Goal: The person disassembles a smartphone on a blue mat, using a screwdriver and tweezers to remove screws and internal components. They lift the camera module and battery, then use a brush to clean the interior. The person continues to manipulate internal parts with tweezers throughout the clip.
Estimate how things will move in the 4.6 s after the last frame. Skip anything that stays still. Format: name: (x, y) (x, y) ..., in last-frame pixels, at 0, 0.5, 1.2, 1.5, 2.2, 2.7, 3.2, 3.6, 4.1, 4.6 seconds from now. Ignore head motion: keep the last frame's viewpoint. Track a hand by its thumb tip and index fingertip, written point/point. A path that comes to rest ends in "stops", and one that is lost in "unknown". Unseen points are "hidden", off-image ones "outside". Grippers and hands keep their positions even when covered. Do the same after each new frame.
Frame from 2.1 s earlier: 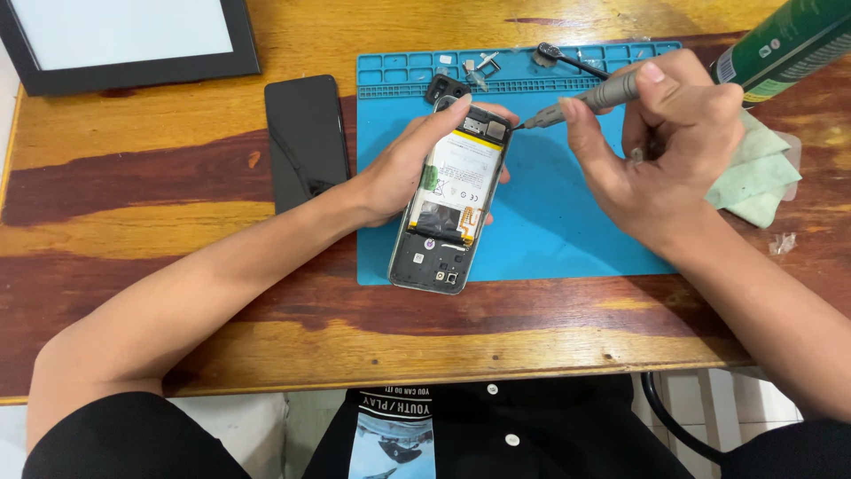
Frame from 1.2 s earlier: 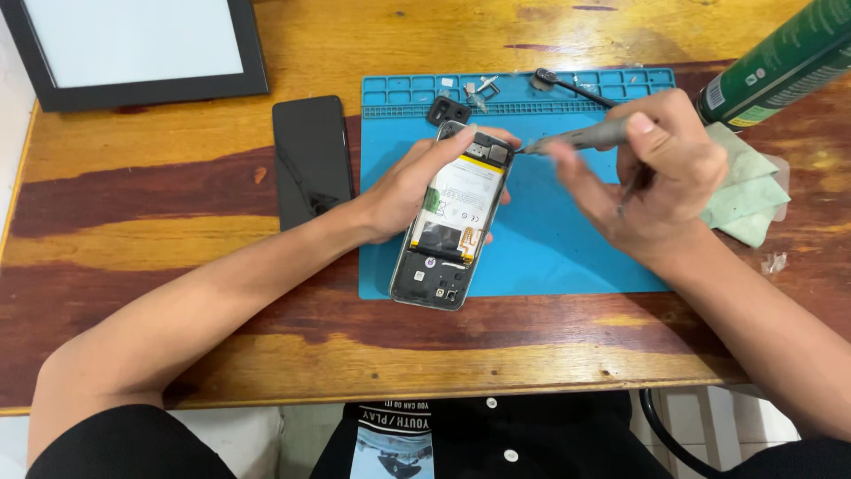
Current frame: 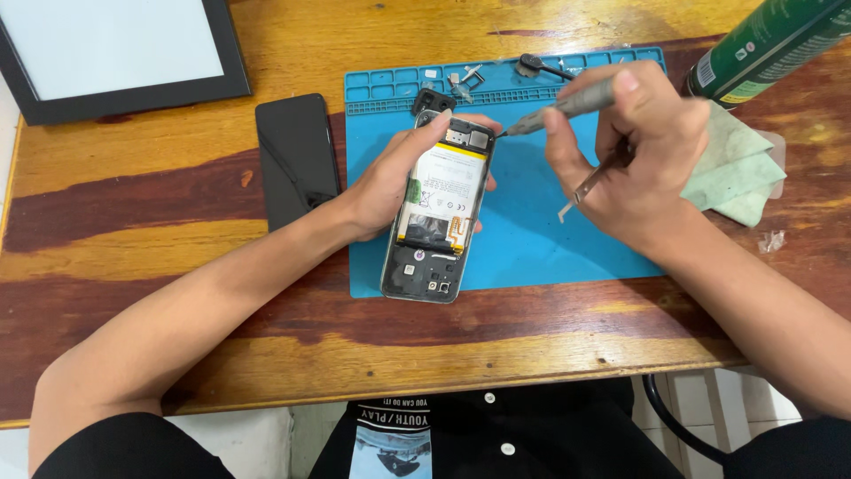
opened smartphone with exposed battery: (439, 208) (440, 206) (448, 202) (452, 201) (450, 216) (449, 216) (444, 223) (438, 209) (391, 174) (423, 159)
silver precision screwdriver: (565, 108) (595, 81) (560, 134) stops
thin metal pry tool: (605, 168) (635, 101) (626, 107) (621, 109) (576, 134) (550, 138) (558, 131) (594, 81) (515, 162) (536, 83)
left hand: (439, 111)/(501, 126) (435, 108)/(499, 128) (406, 98)/(490, 113) (406, 100)/(478, 116) (482, 120)/(479, 161) (480, 114)/(477, 162) (481, 125)/(483, 172) (447, 113)/(480, 142) (311, 76)/(421, 76) (341, 81)/(411, 68)
right hand: (550, 124)/(624, 85) (597, 66)/(632, 19) (617, 48)/(601, 56) (575, 99)/(561, 104) (529, 140)/(529, 137) (520, 152)/(515, 133) (518, 150)/(523, 144) (549, 110)/(544, 127) (519, 170)/(501, 152) (545, 101)/(558, 92)

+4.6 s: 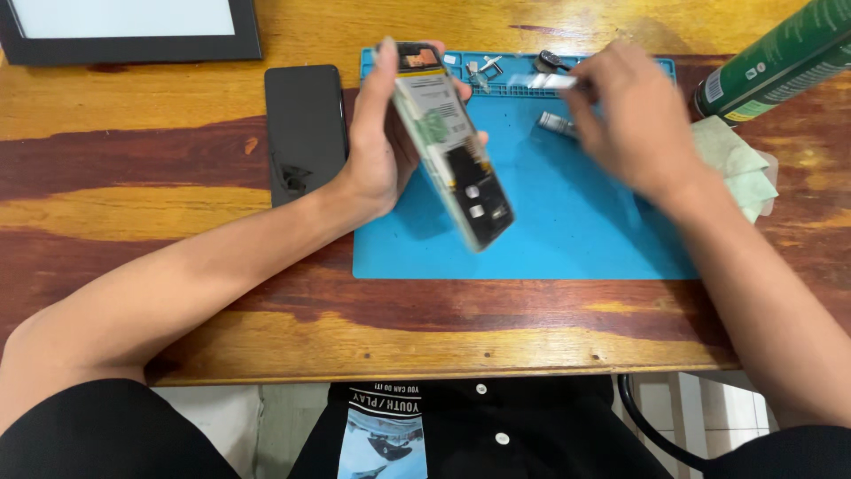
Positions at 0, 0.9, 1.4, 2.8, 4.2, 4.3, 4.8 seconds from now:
opened smartphone with exposed battery: (449, 144) (516, 194) (508, 192) stops
thin metal pry tool: (558, 82) (621, 89) (610, 92) stops
left hand: (380, 53)/(444, 51) (453, 226)/(456, 138) (444, 241)/(446, 140) (420, 233)/(444, 155) (456, 246)/(470, 226) (445, 246)/(467, 228) (421, 247)/(470, 235)
right hand: (568, 100)/(581, 93) (612, 102)/(613, 79) (587, 145)/(597, 114) (587, 132)/(597, 113) (580, 145)/(572, 116) (580, 145)/(572, 116) (590, 132)/(584, 104)

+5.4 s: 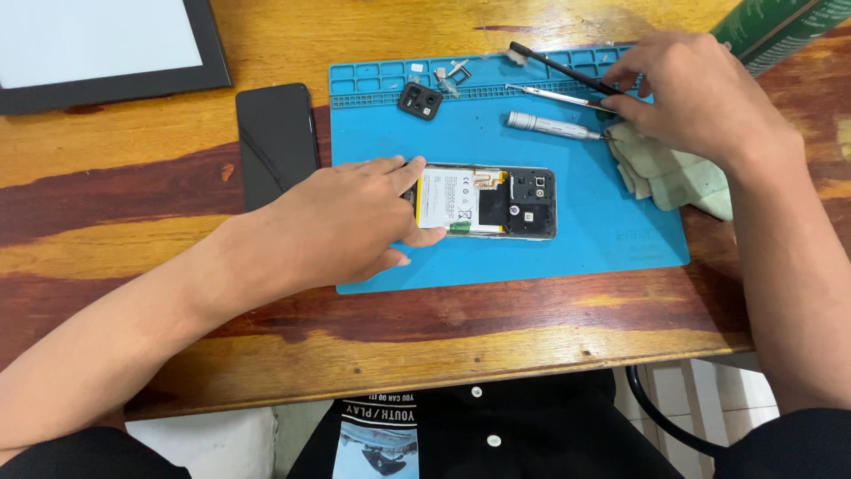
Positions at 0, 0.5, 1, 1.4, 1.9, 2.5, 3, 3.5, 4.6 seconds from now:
black cleaning brush: (581, 77) (581, 65) (542, 90) (487, 143) (478, 153) (485, 156) (500, 156) (520, 156) (590, 152)
left hand: (402, 263)/(447, 233) (398, 273)/(441, 235) (406, 315)/(444, 232) stops
right hand: (613, 99)/(616, 79) (593, 80)/(603, 64) (570, 103)/(569, 83) (522, 156)/(480, 134) (519, 169)/(472, 150) (541, 168)/(487, 147) (552, 172)/(494, 150) (564, 166)/(508, 148) (627, 160)/(592, 147)

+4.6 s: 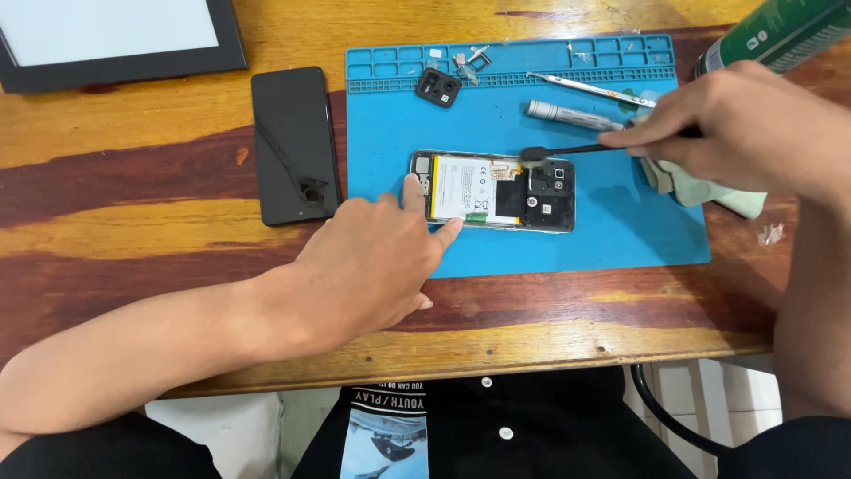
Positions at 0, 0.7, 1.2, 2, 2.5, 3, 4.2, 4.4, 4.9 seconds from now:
black cleaning brush: (608, 146) (616, 146) (640, 150) (645, 177) (642, 187) (598, 198) (518, 221) (555, 220) (485, 213)
left hand: (420, 306)/(456, 217) (417, 308)/(454, 221) (414, 304)/(451, 220) (419, 299)/(449, 222) (422, 297)/(453, 222) (427, 256)/(429, 189) (400, 228)/(428, 175) (394, 231)/(429, 177) (389, 234)/(439, 165)
right hand: (645, 156)/(610, 141) (640, 153)/(609, 140) (679, 153)/(638, 141) (680, 168)/(650, 161) (667, 190)/(635, 187) (655, 197)/(631, 200) (571, 244)/(538, 227) (583, 233)/(538, 222) (532, 231)/(496, 217)

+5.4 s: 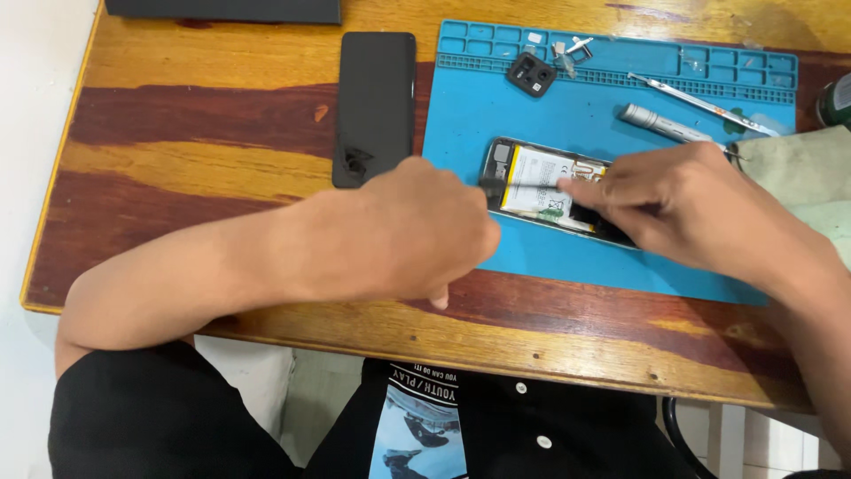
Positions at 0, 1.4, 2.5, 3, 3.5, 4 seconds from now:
black cleaning brush: (564, 188) (577, 144) (595, 152) (755, 109) (718, 152) (723, 192)
left hand: (436, 302)/(433, 250) (448, 361)/(486, 245) (452, 361)/(479, 247) (455, 364)/(474, 236) (458, 359)/(476, 234) (472, 306)/(443, 238)
right hand: (607, 202)/(568, 174) (598, 191)/(558, 165) (624, 168)/(597, 142) (763, 93)/(779, 107) (738, 144)/(750, 126) (745, 169)/(761, 152)

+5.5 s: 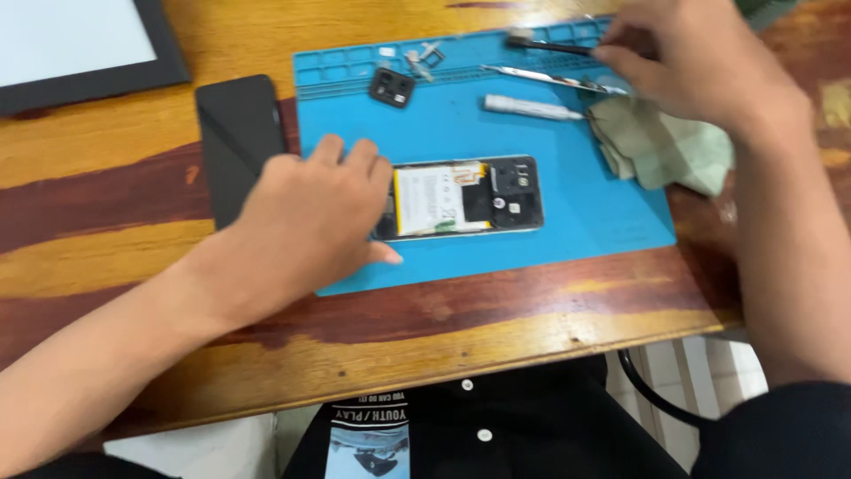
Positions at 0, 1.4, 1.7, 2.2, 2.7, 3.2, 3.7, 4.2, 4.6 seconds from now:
opened smartphone with exposed battery: (456, 197) (496, 187) (477, 159) (475, 158) (475, 163) (477, 168) stops
thin metal pry tool: (556, 80) (515, 112) (513, 128) (516, 126) (516, 137) (512, 136) stops
black cleaning brush: (585, 51) (544, 71) stops
left hand: (386, 261)/(357, 187) (448, 185)/(460, 126) (440, 166)/(445, 115) (429, 145)/(452, 113) (429, 146)/(457, 118) (431, 151)/(461, 125) (434, 158)/(460, 128) stops
right hand: (604, 57)/(611, 47) (551, 118)/(526, 112) (527, 131)/(498, 112) (514, 136)/(535, 130) (506, 138)/(535, 149) (498, 140)/(532, 149) (501, 146)/(533, 153) (497, 146)/(530, 153) (500, 146)/(539, 153)

